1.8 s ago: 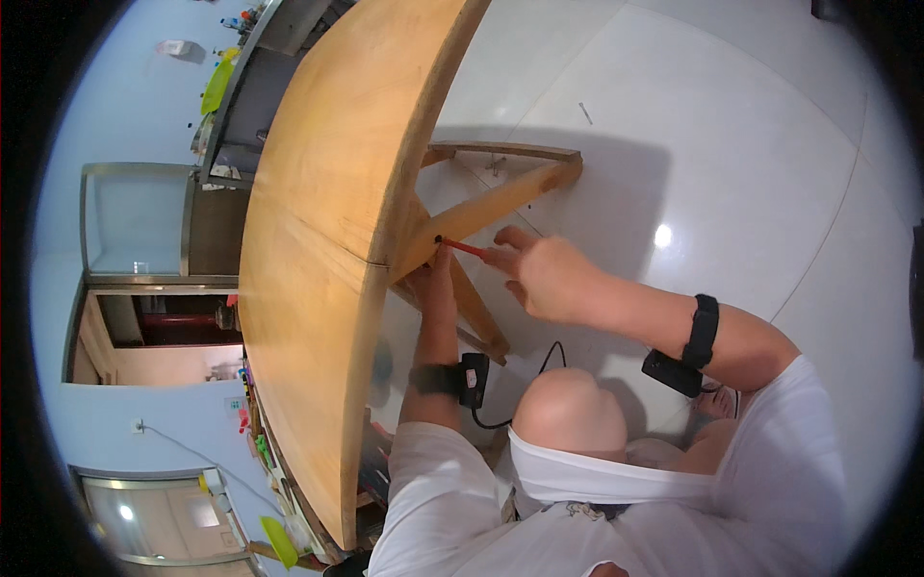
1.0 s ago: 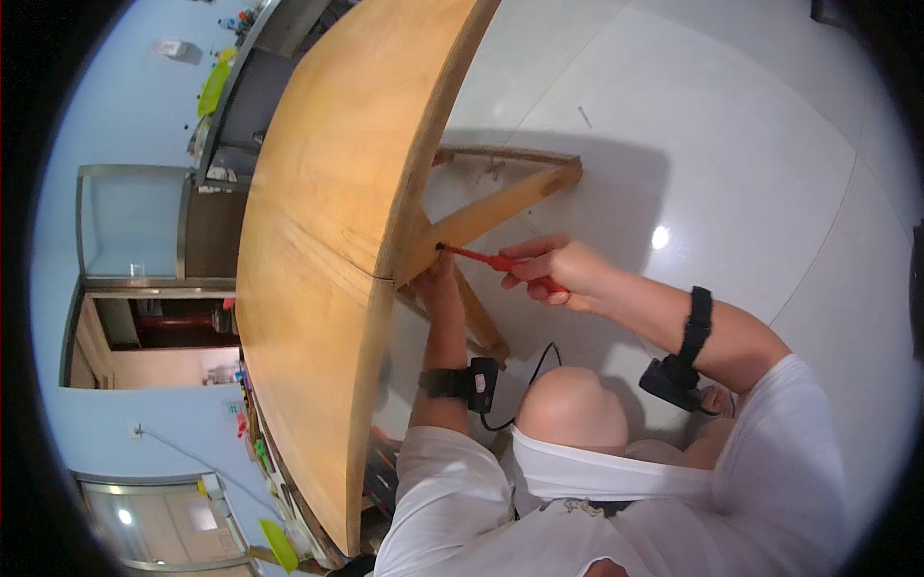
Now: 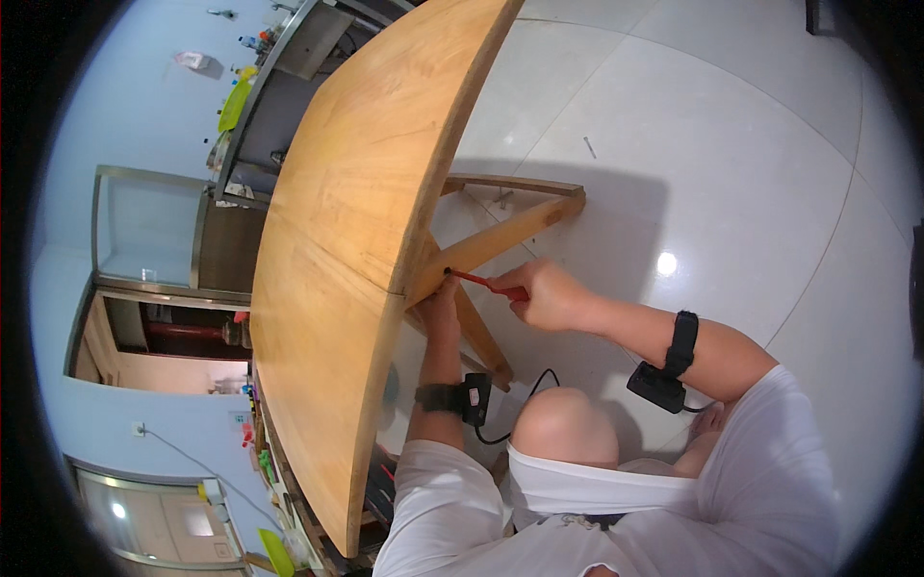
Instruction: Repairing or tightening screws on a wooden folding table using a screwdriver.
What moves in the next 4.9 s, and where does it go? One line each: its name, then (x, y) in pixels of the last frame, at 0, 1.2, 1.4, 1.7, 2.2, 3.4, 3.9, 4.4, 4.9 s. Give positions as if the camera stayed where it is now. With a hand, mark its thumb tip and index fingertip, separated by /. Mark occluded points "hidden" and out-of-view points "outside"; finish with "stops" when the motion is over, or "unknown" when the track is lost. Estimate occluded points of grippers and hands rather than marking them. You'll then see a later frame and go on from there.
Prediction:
red screwdriver: (502, 288) (494, 284) (494, 287) (503, 285) (504, 285) outside outside (602, 33) (611, 38)
wooden folding table: (339, 257) (339, 257) (339, 257) (339, 257) (339, 257) (333, 249) (342, 260) (341, 254) (354, 243)
left hand: (454, 273)/(428, 262) (455, 275)/(425, 265) (452, 274)/(423, 264) (456, 273)/(428, 263) (450, 273)/(427, 263) (299, 471)/(321, 458) (312, 493)/(324, 483) (342, 499)/(345, 488) (352, 492)/(360, 491)
right hand: (517, 302)/(491, 282) (526, 304)/(502, 280) (519, 305)/(498, 285) (514, 295)/(500, 278) (512, 290)/(500, 283) (488, 13)/(503, 15) (530, 14)/(532, 14) (564, 51)/(581, 54) (587, 68)/(602, 77)

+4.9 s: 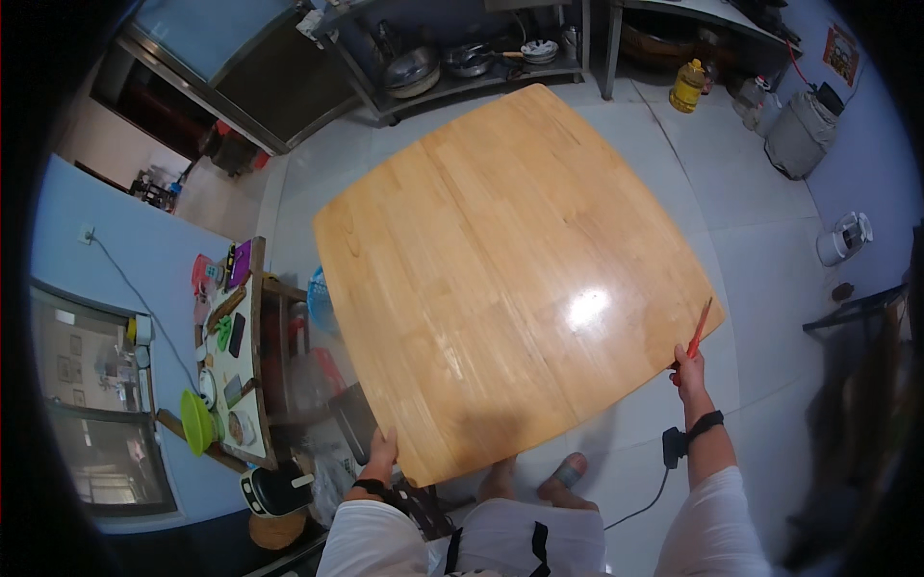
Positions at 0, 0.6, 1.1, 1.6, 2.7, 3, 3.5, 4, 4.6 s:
red screwdriver: (694, 343) (708, 419) (761, 389) (753, 412) (840, 249) (821, 204) (766, 101) outside outside
left hand: (394, 428)/(386, 424) (445, 546)/(436, 537) (510, 530)/(513, 532) (556, 549)/(559, 550) (785, 236)/(775, 234) (752, 194)/(746, 198) (715, 65)/(714, 69) outside (511, 2)/(503, 3)
right hand: (678, 345)/(677, 345) (702, 427)/(704, 429) (759, 400)/(761, 403) (754, 423)/(756, 420) (842, 262)/(840, 263) (827, 217)/(826, 217) (773, 110)/(774, 111) (679, 4)/(675, 11) outside

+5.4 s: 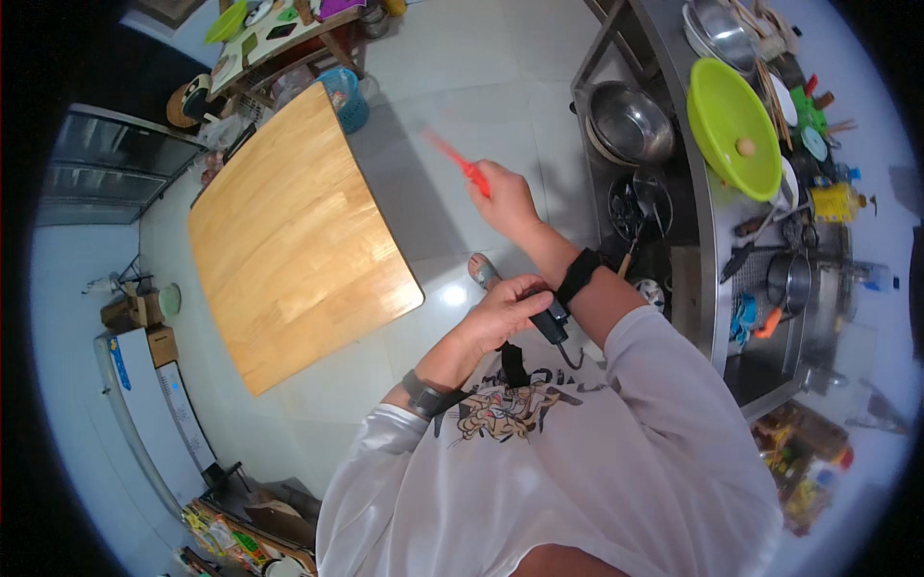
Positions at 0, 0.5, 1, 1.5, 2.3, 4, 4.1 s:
red screwdriver: (468, 169) (380, 136) (418, 134) (373, 128) (352, 143) (377, 183) (376, 184)
wooden folding table: (289, 245) (289, 245) (289, 245) (293, 247) (282, 247) (330, 203) (330, 203)
left hand: (549, 301)/(555, 287) (465, 188)/(478, 183) (389, 220)/(399, 224) (416, 317)/(419, 302) (418, 324)/(422, 310) (393, 235)/(395, 235) (390, 236)/(392, 236)
right hand: (473, 182)/(474, 180) (384, 155)/(387, 146) (426, 150)/(429, 146) (370, 144)/(376, 144) (354, 159)/(359, 156) (392, 185)/(383, 182) (387, 185)/(379, 182)

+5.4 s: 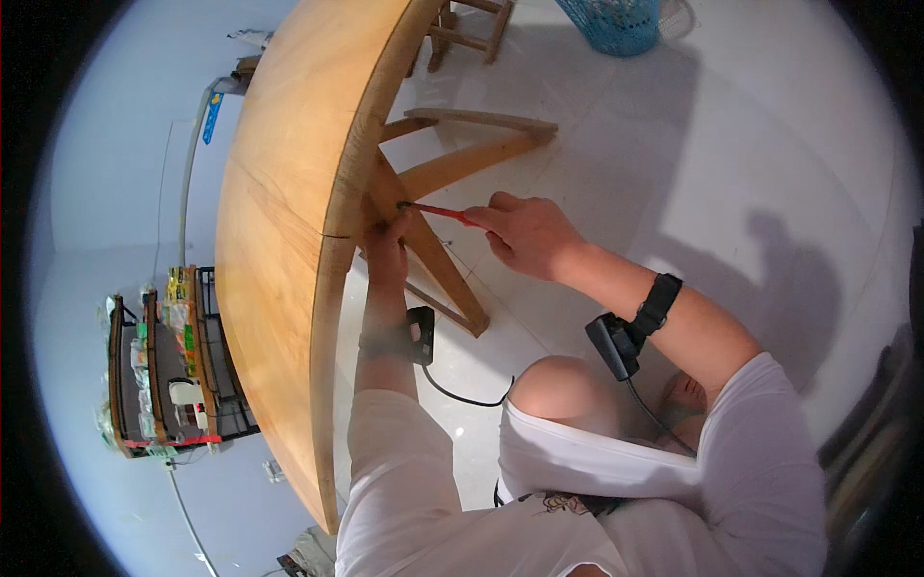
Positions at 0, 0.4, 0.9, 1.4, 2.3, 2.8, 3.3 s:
red screwdriver: (459, 216) (451, 223) (431, 219) (429, 223) (414, 222) (438, 225) (447, 227)
right hand: (493, 241)/(472, 218) (484, 248)/(462, 223) (450, 250)/(437, 234) (426, 268)/(430, 257) (443, 272)/(437, 255) (453, 273)/(443, 251) (461, 262)/(469, 256)

